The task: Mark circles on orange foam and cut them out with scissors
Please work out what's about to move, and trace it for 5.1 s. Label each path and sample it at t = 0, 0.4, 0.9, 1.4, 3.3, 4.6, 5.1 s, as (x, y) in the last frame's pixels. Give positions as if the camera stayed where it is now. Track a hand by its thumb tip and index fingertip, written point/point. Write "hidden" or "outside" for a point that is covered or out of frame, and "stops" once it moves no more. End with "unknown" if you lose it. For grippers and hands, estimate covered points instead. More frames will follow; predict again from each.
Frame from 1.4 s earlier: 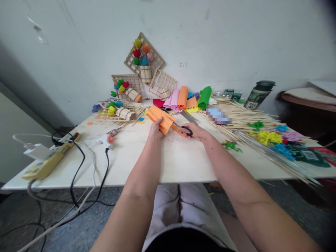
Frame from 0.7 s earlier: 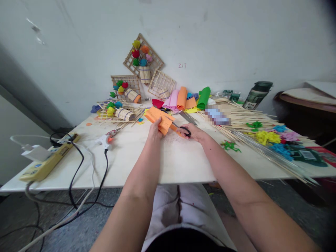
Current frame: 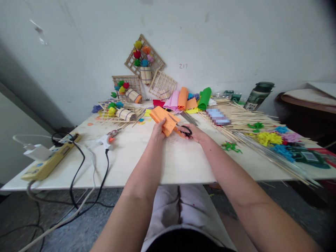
right hand: (177, 127)/(180, 132) (179, 128)/(184, 132) (178, 128)/(185, 132) (177, 128)/(184, 133) (176, 129)/(176, 124) (176, 126)/(180, 130) (177, 126)/(180, 130)

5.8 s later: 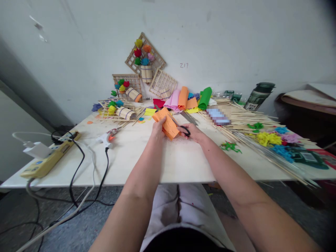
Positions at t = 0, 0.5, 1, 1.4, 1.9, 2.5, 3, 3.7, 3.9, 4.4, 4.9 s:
orange foam sheet: (166, 122) (168, 122) (170, 123) (170, 123) (169, 124) (171, 125) (172, 125) (169, 126) (170, 126) stops
left hand: (166, 117)/(165, 115) (168, 117)/(166, 115) (170, 117)/(169, 117) (170, 117)/(168, 117) (167, 116)/(165, 116) (171, 116)/(170, 117) (171, 116)/(170, 116) (169, 115)/(168, 116) (170, 116)/(169, 117) (174, 118)/(172, 118) (173, 118)/(172, 119)
right hand: (177, 128)/(182, 133) (176, 127)/(180, 132) (176, 126)/(181, 131) (176, 126)/(182, 131) (176, 127)/(178, 132) (177, 124)/(181, 130) (177, 124)/(180, 129) (176, 125)/(178, 130) (177, 125)/(177, 129) stops

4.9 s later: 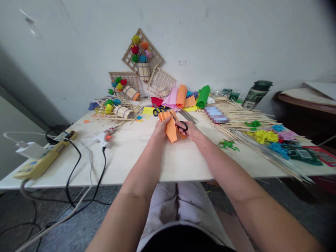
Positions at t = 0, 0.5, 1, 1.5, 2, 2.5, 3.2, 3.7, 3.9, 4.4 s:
orange foam sheet: (170, 126) (171, 127) (169, 127) (168, 124) (165, 122) (171, 117) (157, 114) stops
black-handled scissors: (180, 124) (179, 124) (178, 124) (181, 122) (182, 121) (187, 118) (181, 125) stops
left hand: (172, 117)/(171, 118) (172, 118)/(171, 118) (167, 118)/(167, 118) (165, 115)/(165, 114) (162, 112)/(162, 112) (175, 120)/(174, 117) (160, 115)/(158, 112) (162, 115)/(160, 112) stops
right hand: (175, 120)/(176, 126) (174, 120)/(177, 127) (174, 121)/(175, 127) (174, 125)/(177, 120) (175, 126)/(177, 120) (180, 122)/(183, 116) (176, 125)/(178, 129) (175, 128)/(180, 133) stops

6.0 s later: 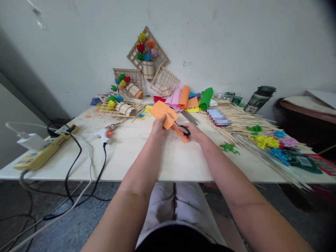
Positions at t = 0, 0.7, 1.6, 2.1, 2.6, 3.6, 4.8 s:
left hand: (165, 115)/(164, 112) (168, 116)/(167, 112) (166, 116)/(166, 112) (166, 115)/(166, 112) (169, 116)/(169, 113) (171, 116)/(171, 114) (166, 115)/(165, 113)
right hand: (177, 127)/(182, 132) (177, 125)/(179, 129) (176, 126)/(181, 130) (176, 127)/(178, 131) (176, 125)/(179, 130) (177, 125)/(180, 128) (174, 130)/(173, 124)

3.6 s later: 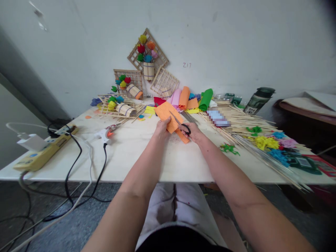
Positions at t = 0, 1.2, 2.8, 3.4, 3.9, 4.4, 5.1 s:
orange foam sheet: (169, 115) (167, 119) (169, 121) (172, 123) (172, 122) (171, 124) (174, 125)
right hand: (177, 126)/(180, 129) (174, 131)/(173, 125) (178, 125)/(176, 125) (179, 125)/(177, 127) (178, 125)/(182, 129) stops

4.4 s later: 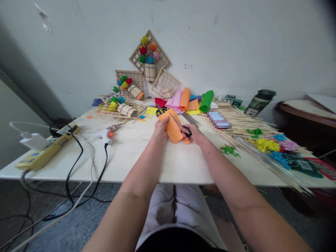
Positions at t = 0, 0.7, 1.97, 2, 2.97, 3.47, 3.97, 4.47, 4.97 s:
orange foam sheet: (172, 125) (174, 127) (176, 130) (176, 130) (176, 131) (176, 131) (173, 129) (170, 126) (174, 122)
black-handled scissors: (183, 129) (183, 128) (184, 127) (184, 127) (182, 127) (182, 127) (181, 127) (187, 123) (187, 122)
left hand: (170, 117)/(168, 116) (172, 117)/(170, 116) (175, 119)/(174, 119) stops
right hand: (179, 127)/(181, 132) (178, 126)/(182, 131) (179, 124)/(182, 130) (179, 124)/(182, 130) (178, 125)/(181, 130) (178, 123)/(181, 130) (178, 124)/(179, 129) (179, 125)/(182, 120) (181, 127)/(183, 121)

